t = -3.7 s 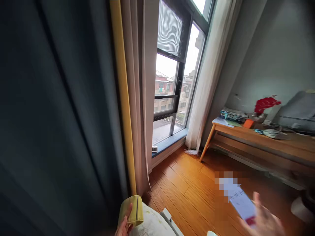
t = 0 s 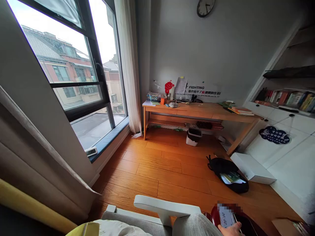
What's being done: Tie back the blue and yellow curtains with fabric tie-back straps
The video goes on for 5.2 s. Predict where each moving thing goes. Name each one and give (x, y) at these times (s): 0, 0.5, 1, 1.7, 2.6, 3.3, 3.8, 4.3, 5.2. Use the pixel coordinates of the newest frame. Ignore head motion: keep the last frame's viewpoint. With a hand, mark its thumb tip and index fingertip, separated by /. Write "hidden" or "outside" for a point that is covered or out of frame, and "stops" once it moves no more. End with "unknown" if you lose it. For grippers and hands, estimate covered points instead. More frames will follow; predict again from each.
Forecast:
blue, yellow and beige curtain: (34, 190) (34, 190) (34, 190) (34, 190) (34, 190) (34, 190) (34, 190) (34, 190) outside

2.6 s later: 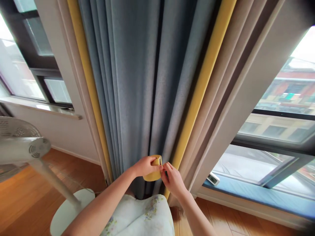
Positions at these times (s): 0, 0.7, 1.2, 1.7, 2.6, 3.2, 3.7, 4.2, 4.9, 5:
yellow fabric tie-back strap: (153, 170) (156, 188) (146, 173) (153, 180) (125, 173) (155, 155) (155, 155) (153, 153) (165, 168) (166, 165)
blue, yellow and beige curtain: (197, 102) (197, 102) (197, 102) (197, 102) (198, 99) (206, 100) (198, 99) (197, 102) (200, 102) (200, 102)
left hand: (164, 168)/(158, 168) (160, 177)/(162, 181) (123, 160)/(132, 161) (158, 177)/(162, 169) (130, 155)/(133, 153) (170, 139)/(166, 128) (167, 136)/(164, 141) (167, 139)/(161, 123) (177, 144)/(171, 135) (177, 142)/(173, 141)
right hand: (162, 170)/(162, 174) (171, 172)/(172, 178) (178, 158)/(175, 158) (155, 154)/(153, 153) (177, 133)/(176, 133) (185, 148)/(187, 145) (180, 148)/(176, 144) (185, 140)/(185, 142) (174, 146)/(174, 140) (175, 147)/(173, 143)

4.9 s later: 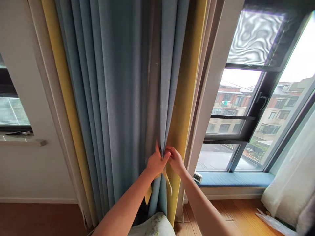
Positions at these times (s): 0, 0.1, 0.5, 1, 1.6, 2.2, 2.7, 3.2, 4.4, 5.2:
yellow fabric tie-back strap: (161, 178) (161, 175) (158, 178) (159, 198) (158, 206) (152, 229) (152, 229) hidden hidden hidden
blue, yellow and beige curtain: (180, 115) (180, 115) (179, 114) (176, 119) (172, 121) (178, 117) (180, 114) (179, 113) (181, 117) (180, 118)
left hand: (167, 152)/(160, 144) (167, 150)/(163, 150) (164, 149)/(163, 152) (158, 148)/(156, 152) (154, 150)/(157, 149) (160, 155)/(161, 146) (170, 152)/(167, 140) (167, 154)/(167, 141) (170, 148)/(171, 143) (170, 146)/(171, 146)
right hand: (165, 155)/(164, 149) (166, 155)/(164, 152) (165, 171)/(164, 163) (167, 186)/(160, 184) (161, 199)/(162, 203) (179, 170)/(180, 164) (167, 160)/(165, 157) (179, 148)/(180, 147) (183, 145)/(189, 140) (178, 154)/(178, 147)

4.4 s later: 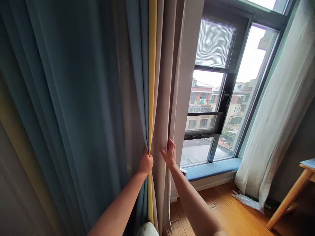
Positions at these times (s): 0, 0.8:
right hand: (162, 147)/(168, 140) (156, 157)/(156, 150)

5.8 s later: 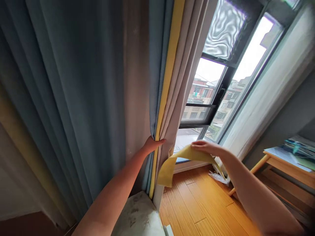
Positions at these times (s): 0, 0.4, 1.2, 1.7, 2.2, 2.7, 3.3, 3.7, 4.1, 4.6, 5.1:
yellow fabric tie-back strap: (187, 154) (189, 132) hidden hidden (183, 127) (187, 133) (168, 152) (173, 146) stops
blue, yellow and beige curtain: (165, 105) (167, 108) (170, 106) (166, 109) (167, 106) (168, 108) (175, 108) stops
left hand: (166, 141)/(163, 137) (167, 141)/(163, 136) (168, 138)/(165, 135) (165, 137)/(161, 137) (163, 139)/(157, 133) (145, 160)/(154, 155) (167, 151)/(162, 152) (174, 143)/(173, 145) (174, 139)/(169, 143) (174, 139)/(171, 143) (178, 137)/(171, 144)
right hand: (191, 149)/(191, 151) (182, 127)/(180, 126) unknown

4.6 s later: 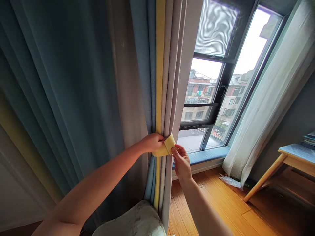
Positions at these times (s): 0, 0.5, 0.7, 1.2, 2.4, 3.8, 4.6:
yellow fabric tie-back strap: (165, 147) (165, 148) (167, 146) (166, 145) (158, 138) (152, 135) (151, 138)
blue, yellow and beige curtain: (162, 111) (162, 111) (162, 111) (162, 111) (155, 109) (149, 104) (150, 106)
left hand: (166, 143)/(164, 147) (170, 140)/(163, 148) (169, 144)/(166, 146) (168, 140)/(164, 144) (156, 142)/(151, 136) (148, 135)/(147, 136) (149, 138)/(147, 138)
right hand: (174, 149)/(175, 146) (173, 148)/(175, 146) (173, 148)/(176, 144) (169, 147)/(172, 141) (158, 141)/(160, 137) (149, 138)/(153, 134) (152, 139)/(153, 140)

